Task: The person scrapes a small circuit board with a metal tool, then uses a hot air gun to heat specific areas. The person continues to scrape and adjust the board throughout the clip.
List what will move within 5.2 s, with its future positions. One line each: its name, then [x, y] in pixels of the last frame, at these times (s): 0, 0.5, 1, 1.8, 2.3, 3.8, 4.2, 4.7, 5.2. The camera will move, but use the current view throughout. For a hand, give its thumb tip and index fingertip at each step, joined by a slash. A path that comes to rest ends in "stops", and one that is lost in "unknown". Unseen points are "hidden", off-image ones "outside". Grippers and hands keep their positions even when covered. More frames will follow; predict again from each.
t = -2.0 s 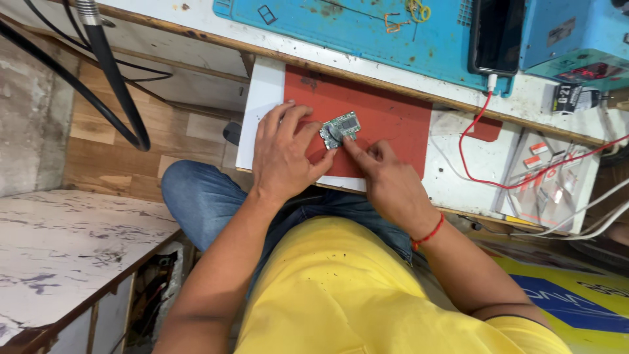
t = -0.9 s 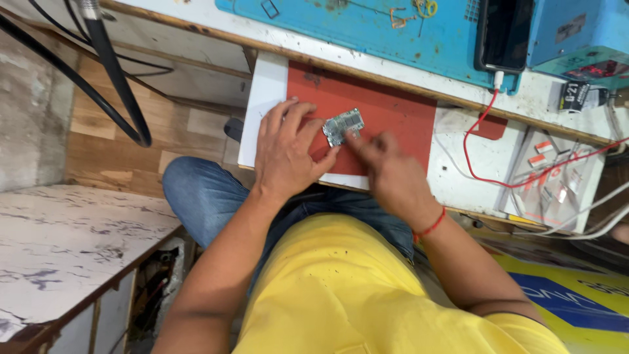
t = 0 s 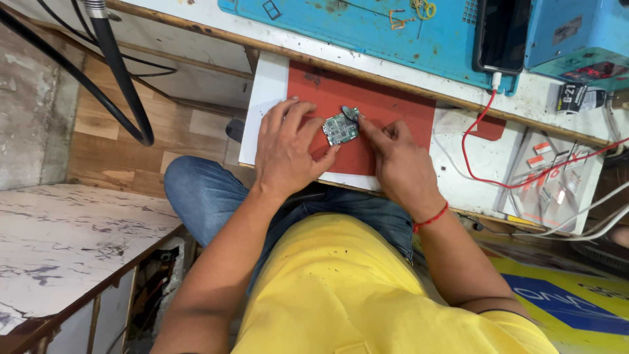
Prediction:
purple toothbrush: [351, 115] [353, 121] [340, 130] [345, 124] [351, 113] [350, 110] [349, 122] [355, 106] [356, 106]

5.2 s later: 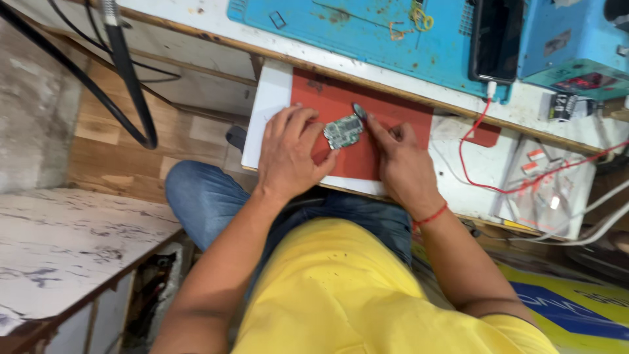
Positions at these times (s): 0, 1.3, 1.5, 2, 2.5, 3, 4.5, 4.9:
purple toothbrush: [360, 112] [355, 128] [360, 114] [360, 123] [341, 139] [357, 121] [353, 125] [345, 142]
right hand: [382, 160]/[361, 128] [385, 160]/[361, 131] [383, 163]/[362, 133] [386, 168]/[364, 137] [372, 174]/[350, 140] [382, 169]/[360, 139] [381, 156]/[363, 127] [379, 165]/[356, 133]

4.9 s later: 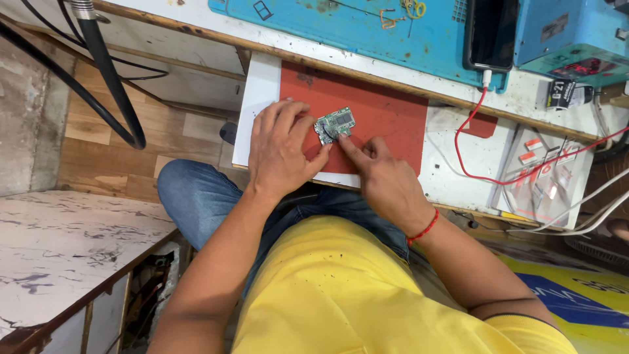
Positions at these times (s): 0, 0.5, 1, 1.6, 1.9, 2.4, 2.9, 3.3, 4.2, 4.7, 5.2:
purple toothbrush: [333, 132] [344, 122] [331, 111] [331, 132] [348, 102] [349, 106] [342, 112] [337, 119] [326, 131] [327, 124] [332, 100]

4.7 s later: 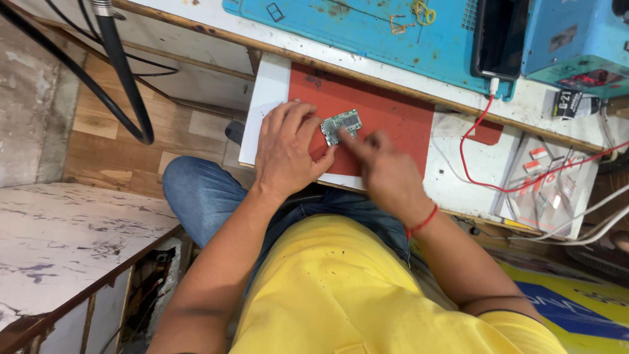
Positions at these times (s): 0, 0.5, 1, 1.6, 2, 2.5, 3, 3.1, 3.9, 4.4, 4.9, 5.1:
small green circuit board: [341, 127] [337, 125] [336, 128] [334, 137] [337, 140] [336, 134] [327, 126] [325, 131] [325, 121] [323, 122] [328, 121] [331, 126]
purple toothbrush: [335, 128] [341, 105] [333, 133] [346, 130] [346, 120] [333, 133] [322, 135] [334, 124] [324, 105] [324, 125] [324, 127] [318, 138]
left hand: [329, 149]/[317, 121] [328, 147]/[317, 119] [325, 147]/[313, 114] [329, 159]/[312, 135] [329, 160]/[311, 140] [329, 159]/[312, 137] [321, 151]/[302, 133] [321, 150]/[301, 131] [320, 145]/[301, 125] stops
right hand: [370, 154]/[349, 124] [370, 152]/[349, 122] [360, 155]/[337, 123] [372, 163]/[353, 134] [375, 159]/[350, 132] [371, 159]/[340, 136] [366, 158]/[338, 133] [366, 156]/[340, 126] [351, 141]/[334, 112] [362, 150]/[336, 122] [365, 154]/[338, 125] [361, 155]/[334, 130]

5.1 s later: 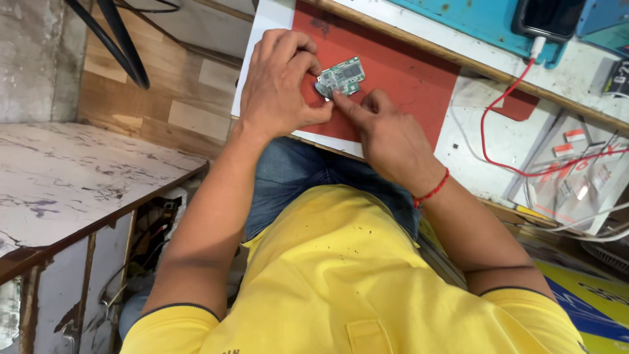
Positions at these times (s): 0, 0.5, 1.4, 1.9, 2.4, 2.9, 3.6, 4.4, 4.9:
purple toothbrush: [326, 90] [336, 82] [349, 60] [364, 56] [340, 79] [335, 84] [337, 85] [351, 69] [421, 95]
left hand: [323, 98]/[310, 74] [335, 103]/[319, 75] [332, 103]/[319, 77] [336, 98]/[321, 69] [336, 97]/[321, 66] [333, 102]/[321, 66] [335, 103]/[323, 71] [333, 101]/[321, 72] [339, 112]/[324, 73]
right hand: [370, 114]/[344, 83] [376, 120]/[353, 82] [383, 119]/[364, 75] [381, 115]/[363, 76] [368, 113]/[347, 74] [372, 116]/[350, 80] [377, 115]/[353, 77] [384, 112]/[362, 73] [425, 119]/[435, 89]

